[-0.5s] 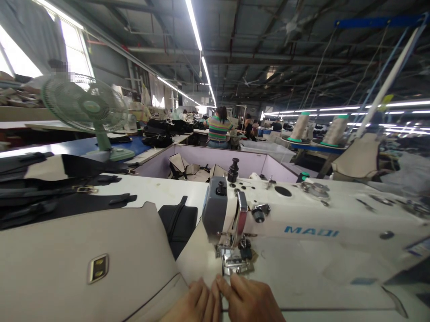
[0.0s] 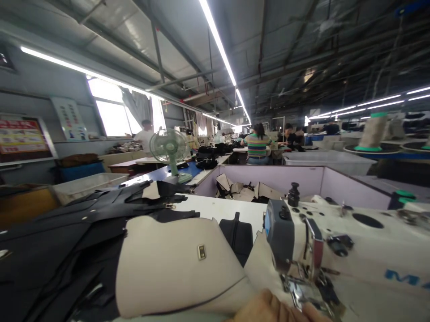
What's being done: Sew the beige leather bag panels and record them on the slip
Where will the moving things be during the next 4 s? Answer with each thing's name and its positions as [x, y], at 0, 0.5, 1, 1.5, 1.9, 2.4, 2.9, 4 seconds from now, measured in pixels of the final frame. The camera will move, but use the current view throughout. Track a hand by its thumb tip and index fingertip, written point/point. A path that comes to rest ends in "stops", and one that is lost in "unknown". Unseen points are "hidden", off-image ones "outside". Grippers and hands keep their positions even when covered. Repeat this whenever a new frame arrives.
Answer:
beige leather bag panel: [188, 268] [170, 282] [189, 263] [190, 260] [194, 249] [198, 245] [197, 248] [194, 249]
left hand: [292, 316]/[285, 320] outside/[286, 309] outside outside/[280, 318] [273, 311]/[280, 305] [274, 300]/[282, 302] [273, 299]/[280, 301] [275, 297]/[280, 291]

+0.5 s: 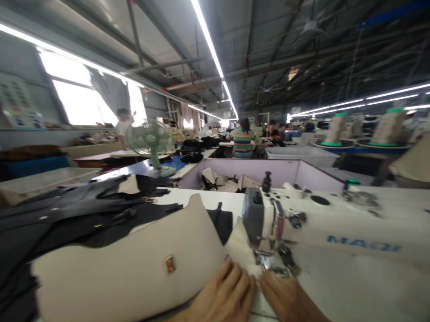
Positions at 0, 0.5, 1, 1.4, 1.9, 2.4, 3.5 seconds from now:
beige leather bag panel: [151, 268] [171, 250] [172, 248] [177, 238] [181, 233] [180, 236] [177, 237]
left hand: [256, 295]/[257, 279] [251, 311]/[256, 299] [250, 298]/[254, 288] [247, 283]/[254, 278] [249, 274]/[256, 275] [248, 274]/[254, 275] [250, 272]/[255, 267]
right hand: [273, 289]/[263, 298] [272, 299]/[266, 284] [271, 293]/[261, 278] [269, 291]/[260, 270] [274, 290]/[259, 268] [272, 288]/[260, 267] [278, 290]/[263, 277]

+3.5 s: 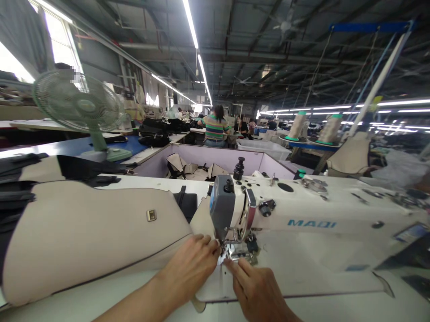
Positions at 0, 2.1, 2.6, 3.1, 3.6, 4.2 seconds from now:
beige leather bag panel: [118, 240] outside [85, 321] [116, 303] [131, 284] [142, 281]
left hand: [212, 261]/[217, 255] [125, 268]/[139, 223] [171, 298]/[188, 249] [178, 264]/[192, 237] [196, 268]/[210, 261] [203, 279]/[224, 265]

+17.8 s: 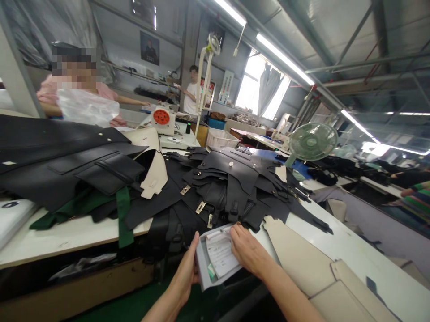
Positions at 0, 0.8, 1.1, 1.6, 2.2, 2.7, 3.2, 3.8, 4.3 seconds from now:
pad of white paper slips: [222, 256] [222, 256] [222, 256] [222, 261] [231, 243] hidden hidden hidden hidden
clear ballpoint pen: [219, 240] [219, 240] [219, 240] [213, 250] [247, 211] hidden hidden hidden hidden
left hand: [201, 234]/[213, 244] [202, 235]/[214, 244] [200, 235]/[213, 244] [201, 236]/[213, 243] [196, 234]/[209, 241] [239, 236]/[247, 240] unknown
right hand: [235, 241]/[230, 241] [228, 232]/[222, 231] [228, 233]/[221, 236] [224, 240]/[215, 238] [229, 215]/[230, 220] unknown

